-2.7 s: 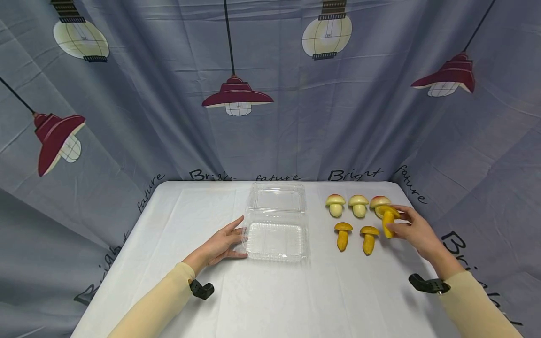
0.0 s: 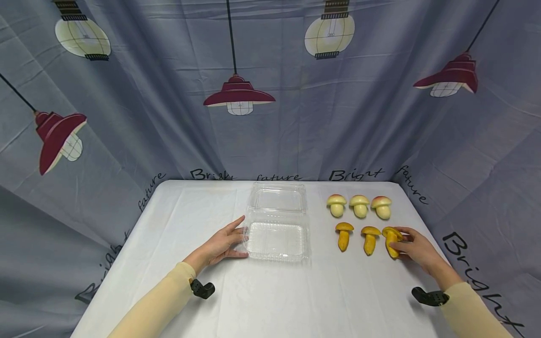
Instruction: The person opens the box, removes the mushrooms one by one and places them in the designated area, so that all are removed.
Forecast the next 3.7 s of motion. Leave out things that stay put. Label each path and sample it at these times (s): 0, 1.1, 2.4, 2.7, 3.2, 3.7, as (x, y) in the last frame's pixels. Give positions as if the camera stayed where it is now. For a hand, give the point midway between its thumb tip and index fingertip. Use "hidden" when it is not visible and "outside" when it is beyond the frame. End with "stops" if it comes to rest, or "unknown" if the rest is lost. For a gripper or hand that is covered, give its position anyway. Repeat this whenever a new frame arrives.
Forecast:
right hand: (400, 236) (400, 238) (403, 238) (405, 238) (413, 238) unknown

